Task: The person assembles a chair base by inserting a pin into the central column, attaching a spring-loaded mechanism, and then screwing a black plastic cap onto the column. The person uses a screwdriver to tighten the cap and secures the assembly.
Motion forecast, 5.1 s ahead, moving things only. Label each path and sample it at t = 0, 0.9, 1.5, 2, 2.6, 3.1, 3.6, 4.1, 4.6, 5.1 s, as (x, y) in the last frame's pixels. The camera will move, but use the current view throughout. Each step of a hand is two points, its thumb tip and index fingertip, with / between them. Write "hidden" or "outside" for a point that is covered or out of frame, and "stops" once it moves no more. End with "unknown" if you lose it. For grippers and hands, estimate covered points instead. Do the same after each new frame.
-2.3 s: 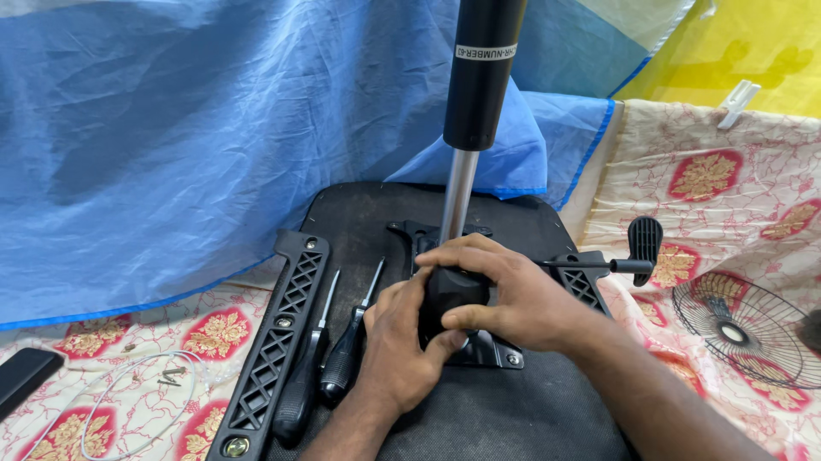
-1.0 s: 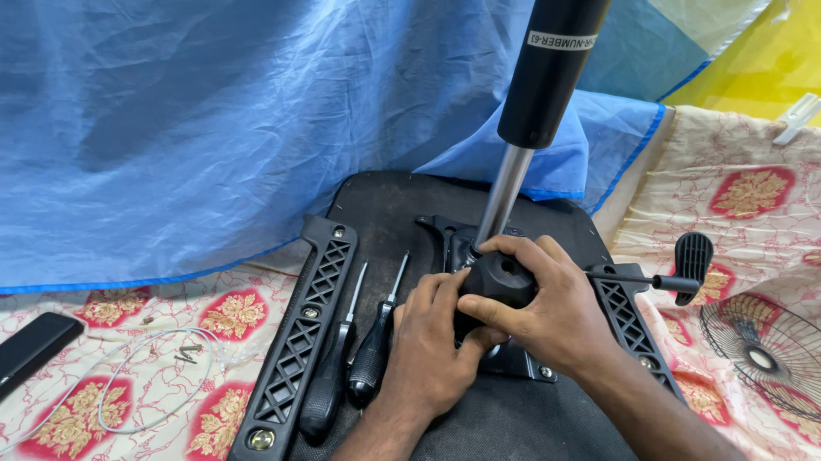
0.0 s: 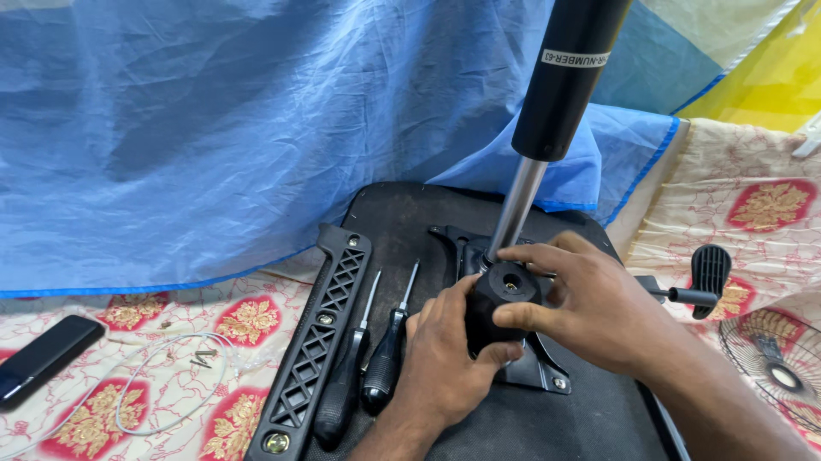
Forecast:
left hand: (518, 354)/(470, 276) (523, 351)/(470, 268) (531, 364)/(467, 270) (510, 351)/(468, 277) (498, 352)/(460, 281) (472, 339)/(456, 279) (461, 317)/(464, 281) (469, 316)/(460, 281) (459, 315)/(459, 290) (541, 334)/(460, 254)
right hand: (497, 314)/(495, 251) (500, 268)/(484, 212) (521, 262)/(529, 217) (506, 299)/(525, 266) (453, 321)/(479, 265) (458, 318)/(470, 264) (461, 308)/(473, 266) (456, 331)/(465, 270) (458, 329)/(462, 267) (486, 334)/(507, 269)

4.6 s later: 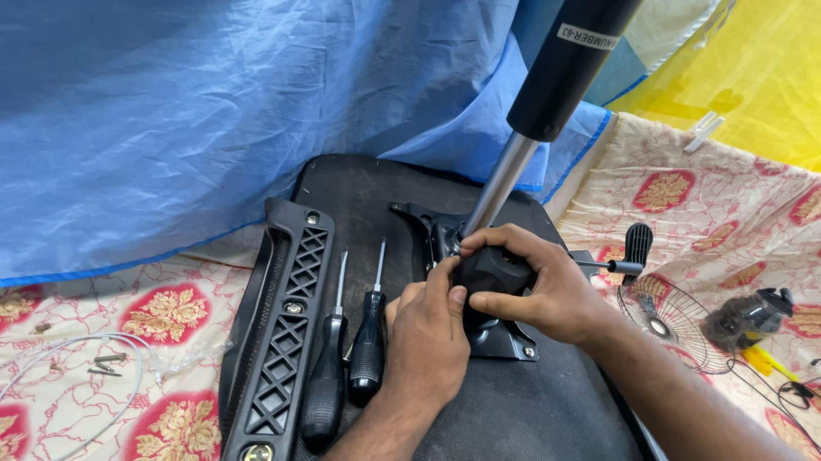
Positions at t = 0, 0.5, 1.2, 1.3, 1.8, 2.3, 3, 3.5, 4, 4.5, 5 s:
black plastic tension knob cap: (494, 280) (501, 273) (503, 267) (501, 271) (490, 272) (492, 253) (503, 264) (501, 264) (495, 268) (510, 265) (492, 260)
left hand: (459, 289)/(449, 265) (563, 299)/(475, 227) (543, 312)/(513, 232) (534, 305)/(518, 243) (498, 313)/(526, 266) (528, 285)/(492, 211) (556, 299)/(502, 222) (541, 293)/(510, 232) (515, 300)/(515, 250) (534, 273)/(518, 234) (533, 274)/(479, 221)
right hand: (470, 301)/(465, 242) (484, 305)/(496, 243) (475, 312)/(496, 260) (475, 315)/(499, 261) outside/(373, 436) (507, 363)/(503, 341) (488, 386)/(489, 352) (615, 178)/(581, 165) (610, 114)/(584, 97) (555, 272)/(524, 243) (556, 288)/(499, 264)

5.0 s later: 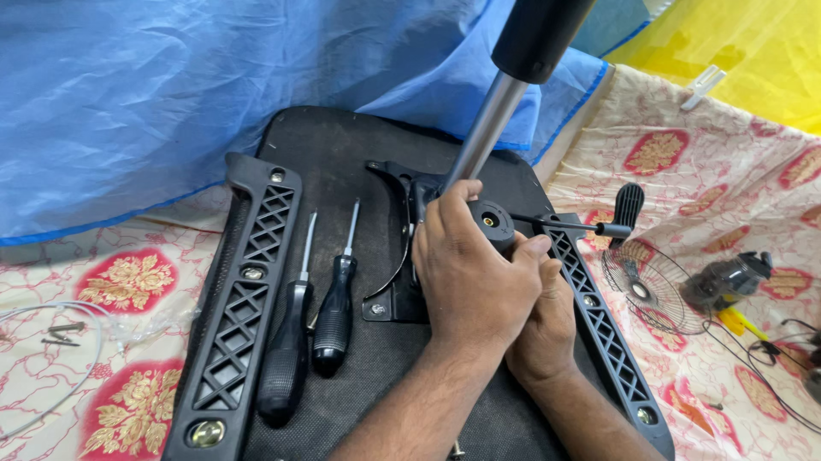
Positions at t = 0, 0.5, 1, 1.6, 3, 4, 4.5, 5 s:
left hand: (532, 245)/(476, 187) (520, 266)/(512, 208) (517, 269)/(514, 224) (511, 266)/(500, 213) (510, 267)/(506, 238) (523, 249)/(507, 216) (519, 246)/(502, 212) (532, 236)/(496, 203)
right hand: (556, 261)/(497, 235) (539, 268)/(503, 242) (548, 265)/(505, 244) (533, 264)/(505, 246) (508, 273)/(504, 248) (507, 269)/(504, 257) (503, 268)/(502, 252) (505, 271)/(496, 265)

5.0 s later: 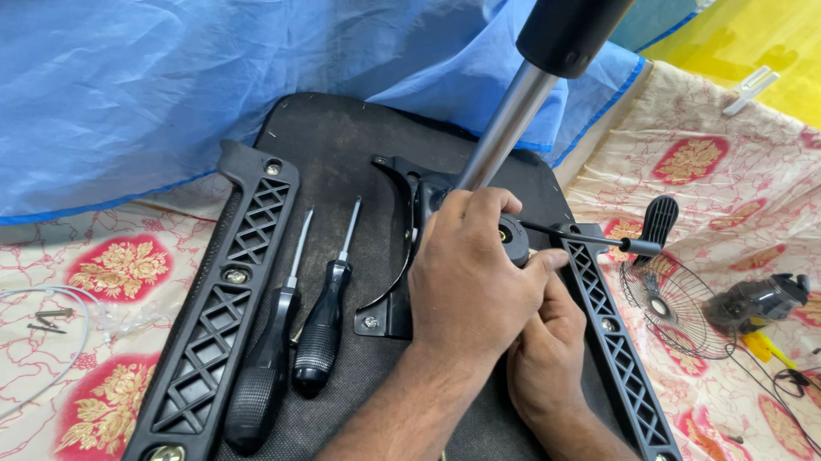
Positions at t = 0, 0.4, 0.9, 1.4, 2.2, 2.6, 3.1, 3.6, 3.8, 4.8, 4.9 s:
black plastic tension knob cap: (508, 243) (498, 244) (504, 245) (503, 245) (511, 238) (503, 245) (489, 252) (512, 251) (499, 263) (493, 265) (491, 262)
left hand: (548, 252)/(508, 212) (521, 284)/(520, 250) (534, 266)/(522, 232) (543, 261)/(524, 236) (542, 248)/(530, 232) (551, 267)/(488, 181) (536, 267)/(428, 197) (517, 168)/(525, 186) (528, 164)/(539, 197) (502, 196)/(513, 215) (497, 194)/(508, 216)
right hand: (512, 284)/(503, 275) (498, 298)/(518, 246) (467, 309)/(503, 261) (523, 288)/(548, 220) outside/(537, 42) (602, 181)/(567, 152) (521, 144)/(447, 216) (548, 158)/(473, 200) (577, 186)/(499, 168) (543, 205)/(485, 217) (532, 199)/(480, 209)

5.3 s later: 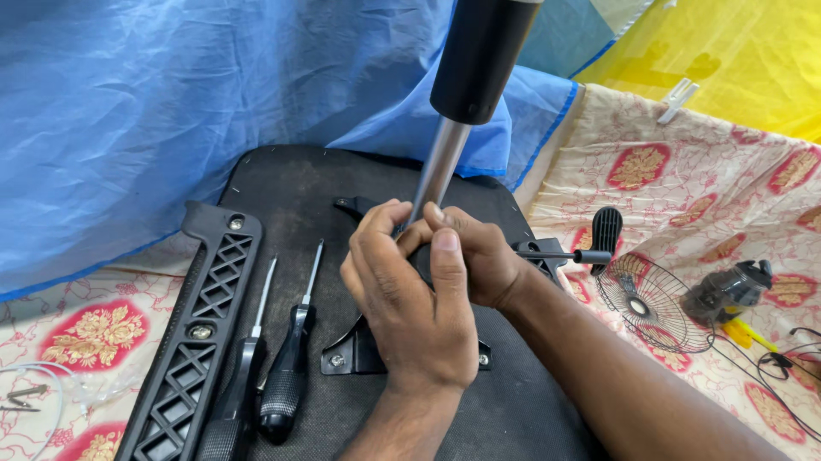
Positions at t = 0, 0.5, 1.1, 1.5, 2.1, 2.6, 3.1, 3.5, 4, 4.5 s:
black plastic tension knob cap: (434, 266) (444, 265) (424, 264) (428, 263) (448, 278) (448, 268) (453, 283) (455, 268) stops
left hand: (455, 243)/(415, 212) (441, 238)/(442, 221) (447, 243)/(401, 215) (415, 235)/(418, 210) (430, 229)/(448, 212) (425, 235)/(433, 216) (431, 245)/(461, 234) (434, 238)/(442, 223) (436, 240)/(453, 221) (432, 240)/(450, 225)
right hand: (436, 204)/(399, 261) (458, 206)/(430, 234) (417, 213)/(390, 250) (415, 218)/(419, 239) (454, 225)/(442, 241) (437, 221)/(420, 242) (472, 240)/(453, 240) (444, 227)/(420, 252) (460, 236)/(430, 241) (454, 239)/(424, 241)

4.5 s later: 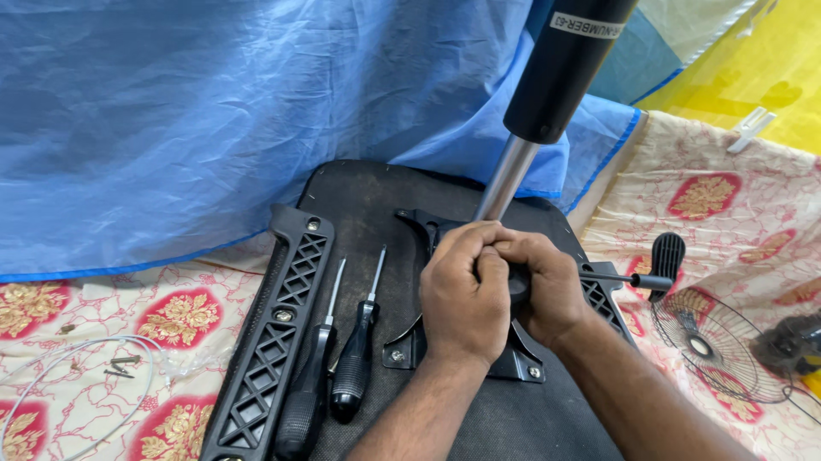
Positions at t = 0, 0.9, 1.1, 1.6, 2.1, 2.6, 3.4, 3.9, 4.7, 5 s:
black plastic tension knob cap: (507, 280) (514, 287) (513, 287) (496, 275) (512, 299) (493, 272) (511, 288) (495, 276) (504, 270) (499, 265)
left hand: (488, 247)/(506, 234) (498, 250)/(522, 241) (496, 249)/(518, 238) (491, 253)/(488, 231) (497, 263)/(519, 247) (490, 245)/(482, 231) (499, 258)/(513, 246) (500, 255)/(489, 236) (513, 245)/(504, 232) (513, 237)/(508, 228)
right hand: (506, 249)/(477, 249) (523, 247)/(504, 247) (521, 251)/(491, 252) (495, 240)/(478, 256) (523, 257)/(494, 253) (486, 229)/(475, 250) (514, 248)/(484, 243) (492, 244)/(478, 261) (504, 229)/(476, 252) (512, 246)/(500, 246)

